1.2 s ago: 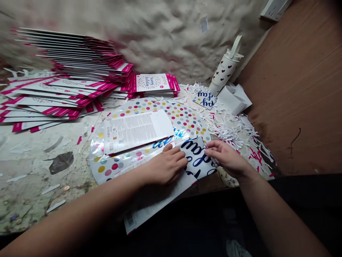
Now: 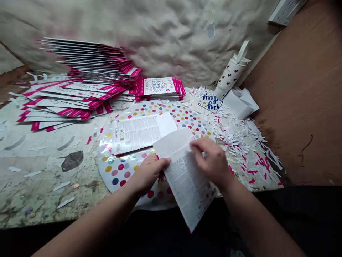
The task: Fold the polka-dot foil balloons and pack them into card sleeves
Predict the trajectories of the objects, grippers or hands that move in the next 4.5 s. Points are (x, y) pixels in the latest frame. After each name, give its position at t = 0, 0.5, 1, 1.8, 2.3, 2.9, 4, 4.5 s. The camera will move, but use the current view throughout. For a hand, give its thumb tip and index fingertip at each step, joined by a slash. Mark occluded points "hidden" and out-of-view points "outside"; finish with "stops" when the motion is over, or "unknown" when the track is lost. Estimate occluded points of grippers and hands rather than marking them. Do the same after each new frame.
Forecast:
white and pink card sleeve: (187, 178) (189, 187) (183, 174) (190, 179) (182, 143) (176, 152) (177, 144) (191, 151)
left hand: (173, 159)/(172, 168) (175, 166)/(173, 175) (168, 163)/(168, 171) (178, 162)/(178, 172) (175, 161)/(172, 153) (170, 183)/(169, 179) (167, 161)/(169, 163) (164, 165)/(170, 157)
right hand: (195, 146)/(191, 146) (183, 161)/(176, 162) (225, 139)/(222, 139) (186, 152)/(188, 150) (194, 161)/(188, 141) (189, 181)/(184, 179) (176, 176)/(174, 164) (206, 149)/(209, 135)

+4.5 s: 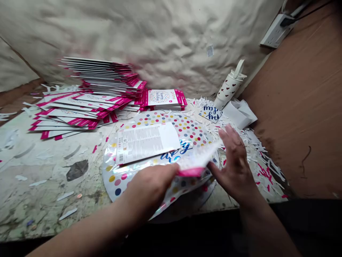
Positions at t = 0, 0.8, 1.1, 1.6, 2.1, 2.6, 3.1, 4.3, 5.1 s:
white and pink card sleeve: (195, 161) (106, 61) (99, 62) stops
folded polka-dot foil balloon: (211, 113) (211, 113) (210, 109) (191, 147) (210, 156) (207, 165) (207, 175) (191, 151) hidden
white and pink card sleeve: (148, 143) (148, 143) (148, 143) (148, 143) (161, 164) (165, 199) (164, 203) (193, 153) (192, 190)
left hand: (170, 176)/(176, 168) (111, 63)/(111, 59) (161, 129)/(167, 126) (188, 146)/(191, 146) (162, 181)/(160, 157) (184, 180)/(185, 179) (188, 186)/(188, 183) unknown
right hand: (210, 160)/(212, 147) (200, 124)/(199, 126) (207, 116)/(209, 114) (200, 152)/(204, 133) (212, 155)/(209, 151) (214, 165)/(213, 163) (208, 175)/(207, 173) (206, 167)/(204, 153) (188, 175)/(182, 176)

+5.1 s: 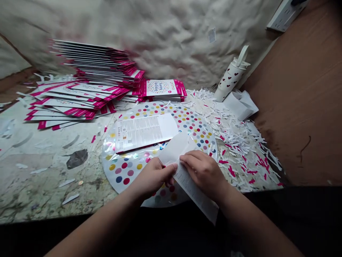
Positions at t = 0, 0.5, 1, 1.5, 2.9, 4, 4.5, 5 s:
white and pink card sleeve: (190, 177) (190, 179) (194, 177) (193, 166) (176, 146) (193, 162) (206, 131) (91, 43)
left hand: (180, 167)/(174, 181) (182, 167)/(178, 185) (186, 166)/(183, 182) (185, 164)/(185, 177) (172, 171)/(169, 179) (180, 163)/(179, 171) (155, 143)/(163, 123) (93, 46)/(92, 33)
right hand: (186, 163)/(179, 164) (188, 162)/(185, 167) (195, 164)/(188, 163) (218, 151)/(219, 135) (186, 172)/(179, 164) (197, 160)/(198, 164) (221, 135)/(223, 120) (186, 133)/(185, 131)

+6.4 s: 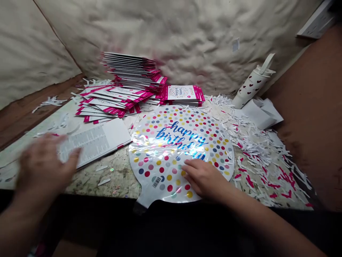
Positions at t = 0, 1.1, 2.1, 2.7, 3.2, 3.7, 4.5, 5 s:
polka-dot happy birthday foil balloon: (181, 146) (175, 143) (185, 149) (186, 150) (182, 145) (184, 141) (181, 140) (181, 139)
left hand: (87, 152)/(79, 133) (177, 192)/(191, 193) (188, 186)/(184, 190) (137, 180)/(152, 158) (134, 179)/(157, 169) unknown
right hand: (184, 176)/(177, 168) (156, 121)/(155, 114) (204, 201)/(203, 198) (219, 201)/(202, 190) (237, 182)/(232, 161) (231, 144)/(233, 147) (184, 156)/(188, 141) (215, 148)/(225, 139)

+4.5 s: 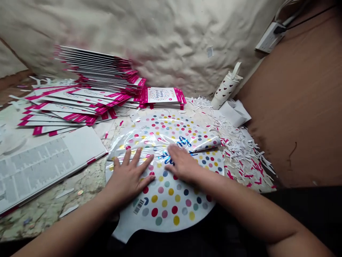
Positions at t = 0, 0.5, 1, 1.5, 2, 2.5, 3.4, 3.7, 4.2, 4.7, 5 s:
polka-dot happy birthday foil balloon: (166, 146) (166, 145) (145, 135) (148, 132) (174, 123) (165, 161) (169, 166) (170, 163) (171, 164) stops
left hand: (153, 175)/(153, 156) (181, 175)/(171, 152) (147, 177)/(152, 179) (125, 163)/(121, 167) (135, 161)/(133, 146) (148, 137)/(150, 125) (170, 159)/(171, 141) (172, 158)/(171, 140) (184, 153)/(185, 142) (184, 154)/(183, 139) (188, 153)/(190, 140)
right hand: (170, 163)/(173, 146) (200, 151)/(208, 140) (134, 171)/(122, 153) (136, 153)/(134, 153) (197, 149)/(189, 141) (191, 176)/(180, 173) (191, 143)/(184, 138) (195, 146)/(184, 139) (207, 171)/(201, 160) (196, 140)/(196, 138) (196, 173)/(191, 155)

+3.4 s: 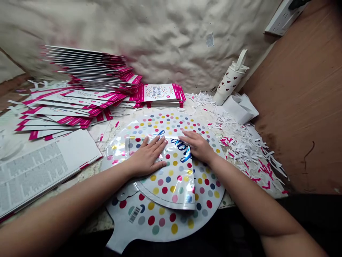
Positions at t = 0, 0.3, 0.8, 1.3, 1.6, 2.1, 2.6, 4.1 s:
polka-dot happy birthday foil balloon: (166, 170) (166, 166) (169, 170) (169, 170) (168, 171) (158, 161) (145, 160) (158, 157)
left hand: (166, 163)/(168, 142) (169, 161)/(168, 142) (181, 155)/(183, 143) (181, 157)/(181, 139) (186, 155)/(188, 140) (145, 154)/(147, 143) (164, 190)/(161, 165) (149, 161)/(143, 166)
right hand: (189, 144)/(181, 139) (194, 147)/(182, 139) (206, 175)/(199, 163) (195, 140)/(196, 138) (195, 176)/(189, 158) (189, 156)/(188, 162) (178, 160)/(173, 150) (156, 160)/(157, 148)

